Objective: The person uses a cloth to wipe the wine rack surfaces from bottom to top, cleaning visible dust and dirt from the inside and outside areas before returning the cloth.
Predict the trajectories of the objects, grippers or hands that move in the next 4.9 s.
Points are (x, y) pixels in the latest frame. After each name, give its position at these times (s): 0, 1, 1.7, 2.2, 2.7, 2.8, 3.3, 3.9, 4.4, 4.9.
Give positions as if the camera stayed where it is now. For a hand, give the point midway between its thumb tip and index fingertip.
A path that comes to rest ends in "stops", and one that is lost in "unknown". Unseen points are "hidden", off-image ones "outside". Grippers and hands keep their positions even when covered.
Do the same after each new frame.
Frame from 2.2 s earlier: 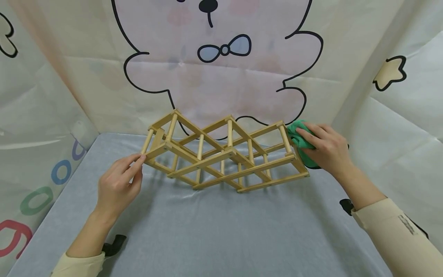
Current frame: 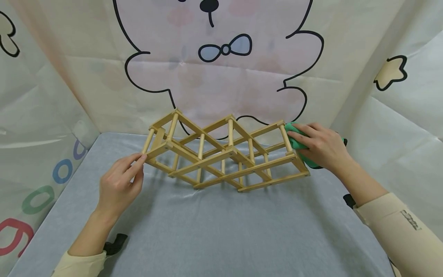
green cleaning cloth: (301, 143) (271, 118) (253, 134) (258, 140) (257, 141) (256, 140) (252, 137) (244, 114) (207, 114) (198, 130)
right hand: (296, 142) (266, 112) (245, 131) (251, 138) (250, 139) (248, 139) (244, 135) (234, 104) (197, 106) (189, 125)

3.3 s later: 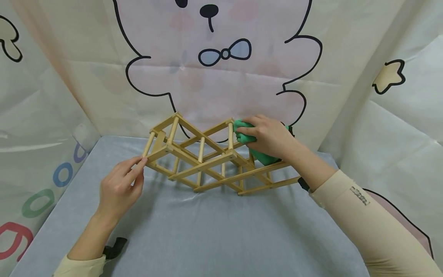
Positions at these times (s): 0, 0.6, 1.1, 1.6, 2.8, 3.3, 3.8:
green cleaning cloth: (252, 140) (244, 117) (207, 117) (198, 133) (198, 137) (198, 128) (228, 108)
right hand: (244, 138) (234, 108) (197, 110) (189, 128) (189, 134) (187, 121) (217, 97)

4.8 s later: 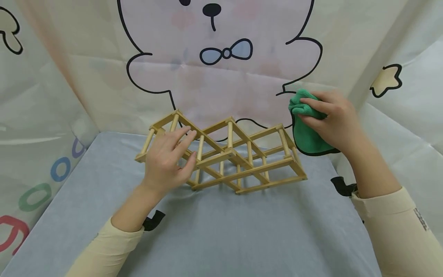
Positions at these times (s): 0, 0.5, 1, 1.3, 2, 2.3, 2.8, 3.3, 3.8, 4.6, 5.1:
wooden lattice wine rack: (223, 157) (223, 157) (223, 157) (223, 157) (223, 157) (221, 159) (219, 163) stops
green cleaning cloth: (307, 122) (328, 151) (336, 166) (335, 173) (337, 179) (339, 181) (341, 188) (336, 191) (328, 197) (306, 214) (290, 229)
left hand: (197, 141) (229, 150) (241, 151) (241, 150) (236, 150) (228, 151) (214, 145) (207, 141) (202, 150) (208, 154) (208, 154)
right hand: (305, 109) (324, 137) (337, 154) (336, 160) (339, 165) (341, 167) (343, 173) (336, 175) (331, 186) (308, 207) (289, 228)

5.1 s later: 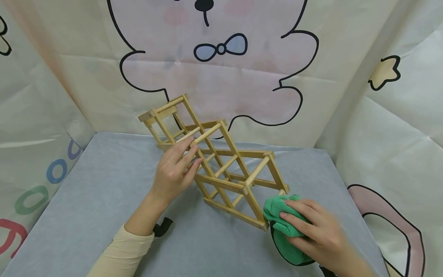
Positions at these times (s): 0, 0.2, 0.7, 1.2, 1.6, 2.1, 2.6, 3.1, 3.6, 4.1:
green cleaning cloth: (287, 227) (283, 228) (291, 215) (293, 211) (291, 200) (285, 183) (282, 184) (271, 201) (267, 204) (279, 220)
right hand: (286, 226) (281, 226) (291, 211) (293, 203) (292, 191) (285, 174) (279, 174) (265, 195) (265, 200) (273, 217)

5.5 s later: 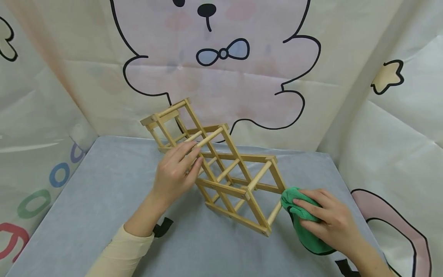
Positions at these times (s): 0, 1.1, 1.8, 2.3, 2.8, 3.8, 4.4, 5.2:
green cleaning cloth: (304, 219) (314, 216) (317, 209) (317, 209) (318, 210) (320, 212) stops
left hand: (205, 152) (218, 137) (211, 144) (219, 142) (227, 145) (228, 145) (234, 151) (237, 152)
right hand: (301, 211) (313, 205) (317, 198) (318, 197) (319, 198) (321, 199) stops

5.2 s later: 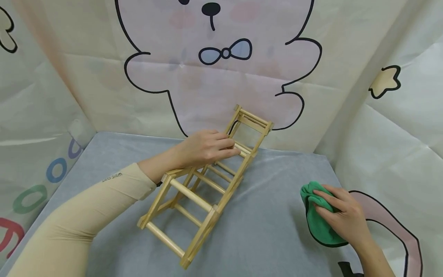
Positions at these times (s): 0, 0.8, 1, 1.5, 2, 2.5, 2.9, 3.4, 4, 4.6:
wooden lattice wine rack: (214, 172) (216, 172) (216, 172) (216, 172) (216, 172) (217, 167) (213, 163) (211, 160) stops
left hand: (238, 151) (190, 142) (184, 158) (200, 195) (200, 197) (188, 182) (174, 164) (163, 152) (174, 156) (178, 166)
right hand: (321, 201) (319, 200) (318, 200) (316, 201) (315, 201) (317, 201) (313, 200) stops

